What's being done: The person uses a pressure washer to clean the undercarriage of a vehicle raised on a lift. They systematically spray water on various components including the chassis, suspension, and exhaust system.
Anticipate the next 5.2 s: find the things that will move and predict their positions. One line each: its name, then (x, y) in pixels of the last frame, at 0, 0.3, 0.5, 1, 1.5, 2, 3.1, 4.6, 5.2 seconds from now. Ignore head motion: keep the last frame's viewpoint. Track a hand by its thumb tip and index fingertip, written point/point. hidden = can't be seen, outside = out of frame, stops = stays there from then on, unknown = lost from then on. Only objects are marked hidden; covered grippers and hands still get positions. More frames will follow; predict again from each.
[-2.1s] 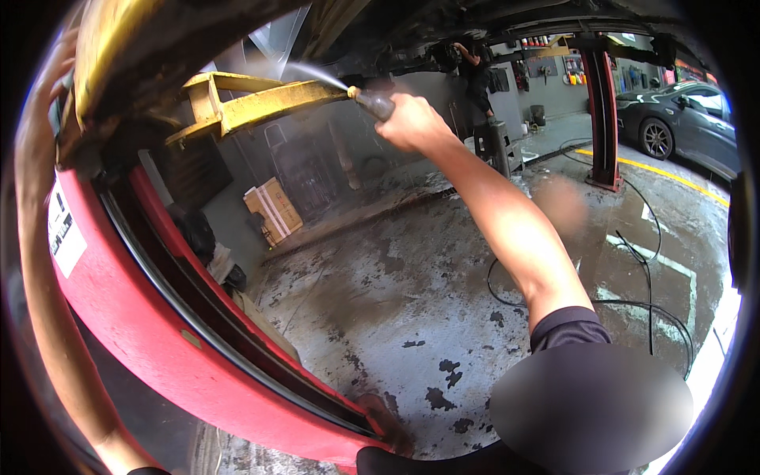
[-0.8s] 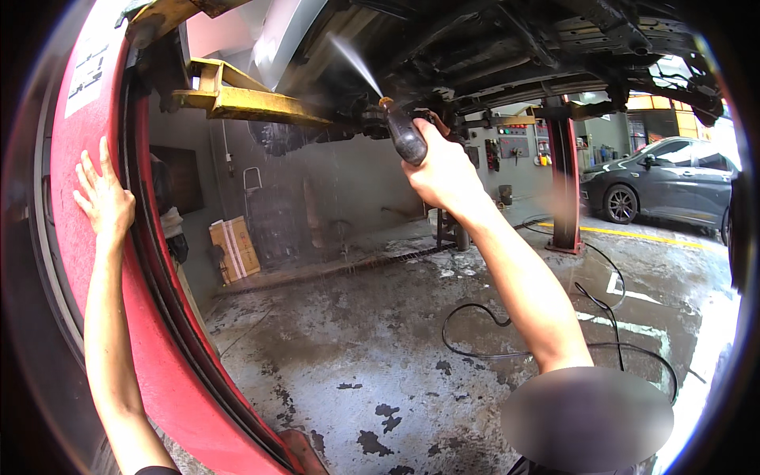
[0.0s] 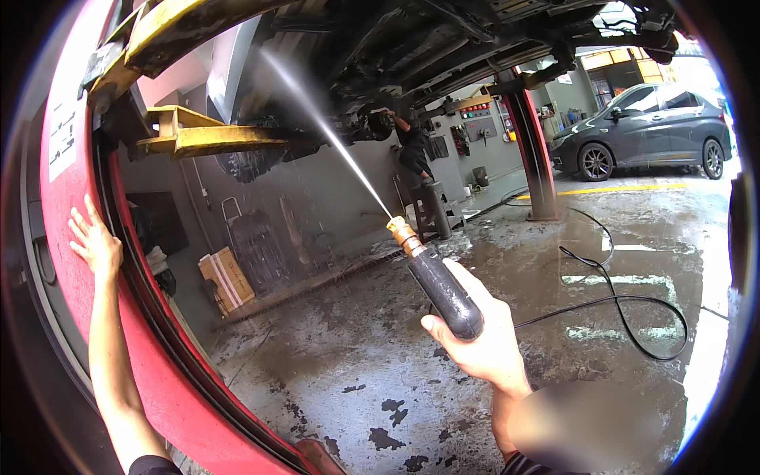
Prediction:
black and red pressure washer gun: (443, 291) (453, 286) (462, 273) (454, 269) (455, 266) (379, 169) (516, 293) (609, 254) (610, 253)
left hand: (99, 240)/(85, 195) (98, 244)/(86, 199) (100, 241)/(87, 199) (100, 245)/(86, 201) (98, 244)/(86, 200) (100, 246)/(99, 204) (137, 248)/(126, 227) (312, 169)/(302, 130) (302, 192)/(292, 150)
right hand: (428, 321)/(451, 260) (442, 316)/(462, 257) (448, 302)/(468, 250) (441, 293)/(455, 261) (445, 289)/(456, 271) (370, 194)/(382, 183) (484, 323)/(509, 285) (601, 283)/(597, 259) (605, 285)/(600, 263)

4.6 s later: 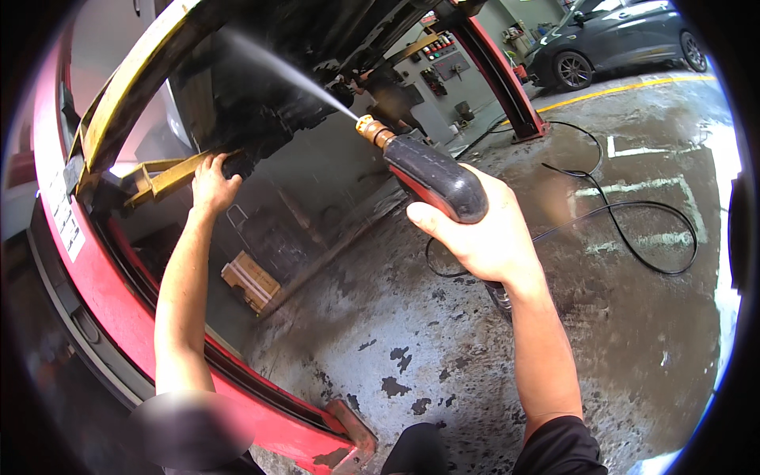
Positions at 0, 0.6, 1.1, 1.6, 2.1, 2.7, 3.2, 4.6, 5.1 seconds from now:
black and red pressure washer gun: (432, 178) (430, 177) (430, 179) (434, 181) (447, 186) (440, 206) (434, 217) hidden hidden
left hand: (233, 180)/(219, 154) (234, 198)/(219, 169) (245, 192)/(231, 164) (258, 187)/(242, 159) (276, 247)/(258, 222) (253, 351)/(228, 326) (204, 357)/(173, 334) (316, 389)/(308, 396) (476, 429)/(469, 447)
right hand: (411, 214)/(427, 186) (415, 216)/(431, 190) (425, 219)/(434, 192) (424, 218)/(445, 198) (458, 211)/(449, 193) (447, 223)/(433, 210) (435, 239)/(428, 208) unknown

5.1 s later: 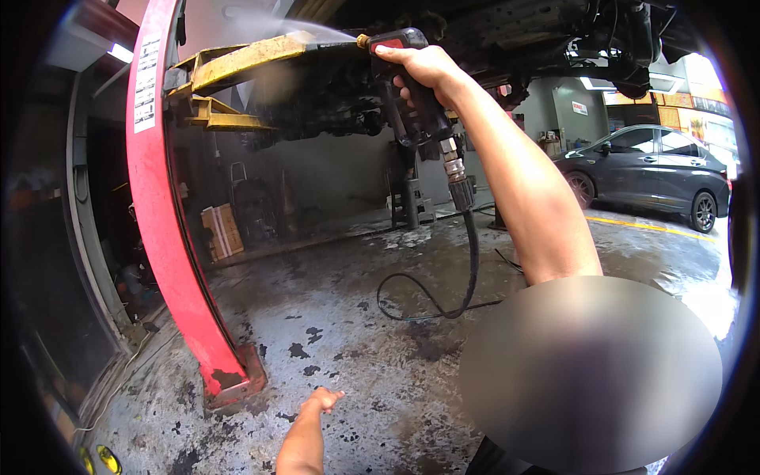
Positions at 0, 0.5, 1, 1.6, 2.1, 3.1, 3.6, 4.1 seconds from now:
black and red pressure washer gun: (401, 57) (374, 29) (361, 34) (388, 33) (408, 45) (485, 88) (521, 114) (540, 98)
left hand: (344, 389)/(334, 404) (335, 427)/(325, 437) (316, 446)/(306, 454) (316, 446)/(305, 449) (314, 447)/(308, 448) outside/(331, 474) outside outside
right hand: (381, 54)/(392, 65) (352, 26)/(360, 39) (342, 28)/(347, 41) (374, 34)/(381, 45) (392, 44)/(398, 55) (466, 96)/(472, 108) (506, 119)/(511, 132) (525, 100)/(527, 114)

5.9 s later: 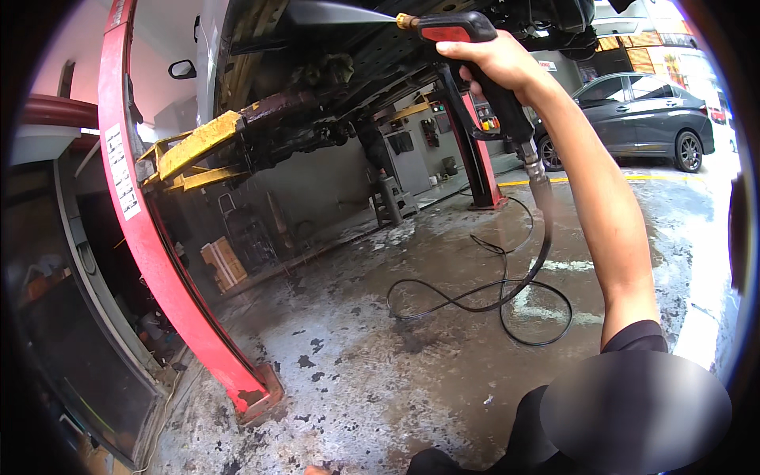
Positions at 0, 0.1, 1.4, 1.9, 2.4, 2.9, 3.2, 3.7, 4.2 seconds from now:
black and red pressure washer gun: (458, 32) (456, 29) (440, 124) (579, 239) (583, 257) (604, 257) (601, 255) (609, 234) (616, 235)
left hand: (337, 469)/(335, 474) (337, 468)/(336, 473) (336, 436)/(337, 439) (385, 438)/(378, 438) (376, 448)/(367, 448) (397, 434)/(389, 435) stops
right hand: (442, 57)/(453, 61) (436, 47)/(448, 50) (434, 159)/(433, 132) (562, 271)/(568, 216) (578, 293)/(573, 232) (603, 291)/(589, 233) (600, 290)/(589, 232) (607, 258)/(594, 221) (615, 264)/(600, 222)

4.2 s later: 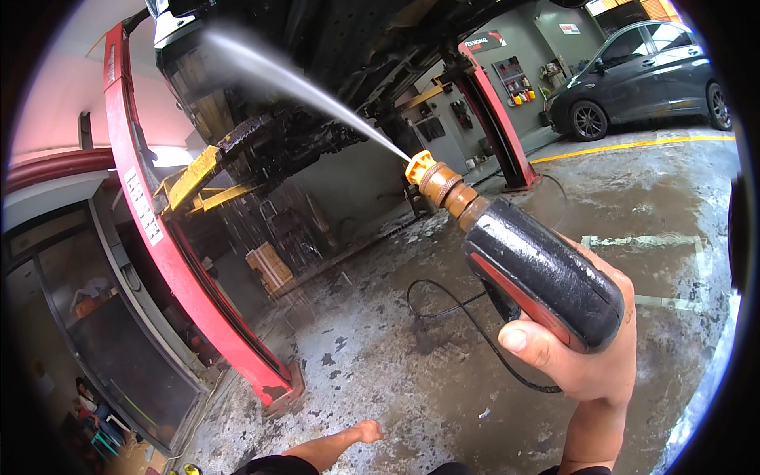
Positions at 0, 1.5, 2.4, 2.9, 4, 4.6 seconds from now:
black and red pressure washer gun: (540, 274) (504, 299) (517, 273) (512, 249) (491, 221) (446, 183)
left hand: (385, 437)/(378, 435) (386, 439)/(378, 437) (387, 442)/(381, 438) (381, 444)/(374, 444) outside (419, 375)/(409, 387)
right hand: (503, 343)/(521, 245) (474, 364)/(499, 255) (495, 323)/(507, 249) (502, 296)/(510, 274) (499, 208)/(490, 237) (454, 170)/(446, 192)

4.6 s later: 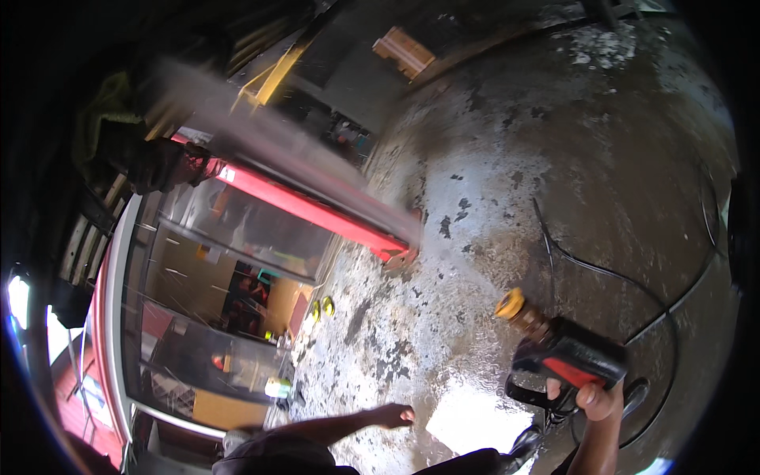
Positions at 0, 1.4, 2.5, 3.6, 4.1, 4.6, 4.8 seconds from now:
black and red pressure washer gun: (568, 356) (593, 80) outside (171, 10) (130, 66) (168, 47) (204, 33)
left hand: (414, 423)/(412, 416) (119, 248)/(130, 245) (120, 268)/(140, 272) (141, 210)/(158, 211) (134, 204)/(151, 207) (131, 217)/(152, 218) (135, 217)/(150, 217)
right hand: (583, 391)/(565, 345) (646, 69)/(589, 83) outside (150, 33)/(181, 48) (124, 96)/(143, 103) (172, 68)/(182, 73) (204, 53)/(214, 59)

